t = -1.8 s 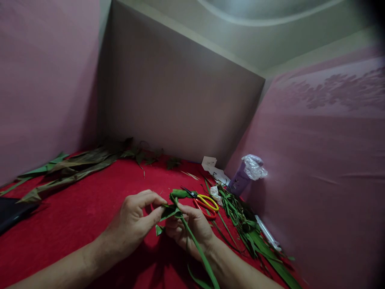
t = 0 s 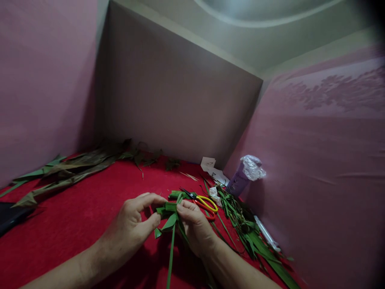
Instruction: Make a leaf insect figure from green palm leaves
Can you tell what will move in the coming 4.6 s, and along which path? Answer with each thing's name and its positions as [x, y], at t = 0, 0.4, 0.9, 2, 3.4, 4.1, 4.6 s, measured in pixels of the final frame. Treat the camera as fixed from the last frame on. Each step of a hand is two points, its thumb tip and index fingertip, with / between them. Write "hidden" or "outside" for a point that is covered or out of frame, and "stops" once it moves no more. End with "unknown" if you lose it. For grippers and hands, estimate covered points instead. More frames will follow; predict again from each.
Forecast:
folded wide green leaf piece: [166, 210] [166, 209] [166, 209] [166, 209] [166, 208] [166, 206] [157, 203]
left hand: [161, 213]/[169, 209] [160, 213]/[169, 210] [161, 213]/[170, 209] [162, 211]/[169, 209] [166, 209]/[171, 213] [164, 208]/[170, 203] [159, 198]/[162, 201]
right hand: [178, 207]/[178, 211] [179, 206]/[179, 211] [179, 206]/[180, 211] [178, 208]/[178, 207] [179, 207]/[176, 211] [180, 203]/[174, 209] [182, 196]/[171, 208]

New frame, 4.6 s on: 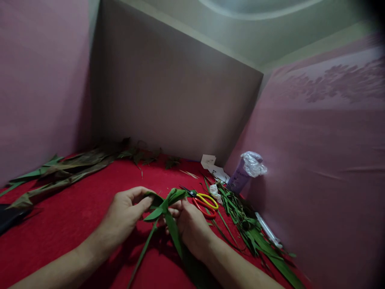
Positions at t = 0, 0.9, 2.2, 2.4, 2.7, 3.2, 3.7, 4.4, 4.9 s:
folded wide green leaf piece: [155, 202] [148, 175] [161, 203] [161, 204] [160, 205] [160, 205] [160, 205] [162, 204] [158, 206]
knotted palm leaf figure with long strips: [168, 210] [153, 221] stops
left hand: [158, 197]/[160, 200] [137, 175]/[133, 180] [162, 200]/[164, 203] [162, 202]/[164, 207] [160, 203]/[161, 208] stops
right hand: [181, 194]/[170, 206] [178, 198]/[174, 196] [174, 207]/[169, 214] [173, 208]/[169, 215] [171, 209]/[169, 218] [170, 211]/[168, 217] [171, 211]/[168, 217] [172, 210]/[168, 215] [169, 213]/[164, 216]

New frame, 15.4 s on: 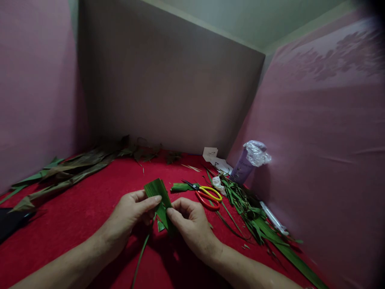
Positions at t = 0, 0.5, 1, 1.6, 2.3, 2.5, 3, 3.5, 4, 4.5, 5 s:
folded wide green leaf piece: [161, 204] [160, 204] [161, 208] [162, 207] [162, 207] [163, 209] [167, 207] [166, 207] [165, 195] [171, 195] [170, 191]
left hand: [162, 197]/[161, 203] [162, 197]/[160, 204] [163, 199]/[162, 204] [164, 199]/[164, 205] [163, 198]/[163, 204] [164, 199]/[165, 205] [166, 202]/[163, 211] [165, 201]/[162, 210] [166, 200]/[169, 203] [163, 214]/[170, 208] [168, 200]/[165, 199]
right hand: [169, 210]/[167, 218] [168, 211]/[167, 218] [168, 210]/[168, 219] [169, 208]/[170, 218] [169, 208]/[169, 216] [170, 207]/[170, 214] [173, 200]/[175, 210] [172, 200]/[174, 210] [178, 204]/[172, 199] [181, 208]/[178, 198] [175, 197]/[180, 204]

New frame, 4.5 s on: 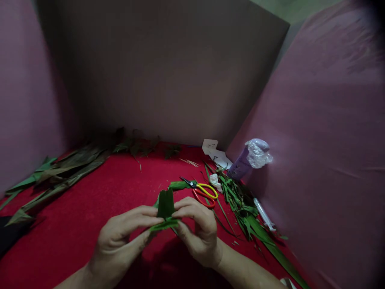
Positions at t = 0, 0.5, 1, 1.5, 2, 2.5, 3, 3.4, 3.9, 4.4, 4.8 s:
folded wide green leaf piece: [165, 210] [166, 201] [165, 201] [165, 201] [164, 201] [164, 202] [163, 200] [165, 200] [162, 209] [163, 212] [163, 213]
left hand: [157, 231]/[164, 226] [163, 213]/[161, 210] [162, 213]/[158, 209] [161, 213]/[158, 208] [163, 212]/[158, 207] [162, 213]/[159, 209] [161, 211]/[157, 204] [164, 215]/[164, 215] [160, 211]/[154, 221] [161, 212]/[157, 218] [161, 211]/[160, 220]
right hand: [176, 224]/[172, 217] [171, 208]/[175, 214] [170, 209]/[175, 211] [170, 209]/[176, 209] [171, 209]/[180, 201] [170, 211]/[177, 202] [171, 208]/[174, 205] [171, 208]/[173, 212] [168, 212]/[170, 213] stops

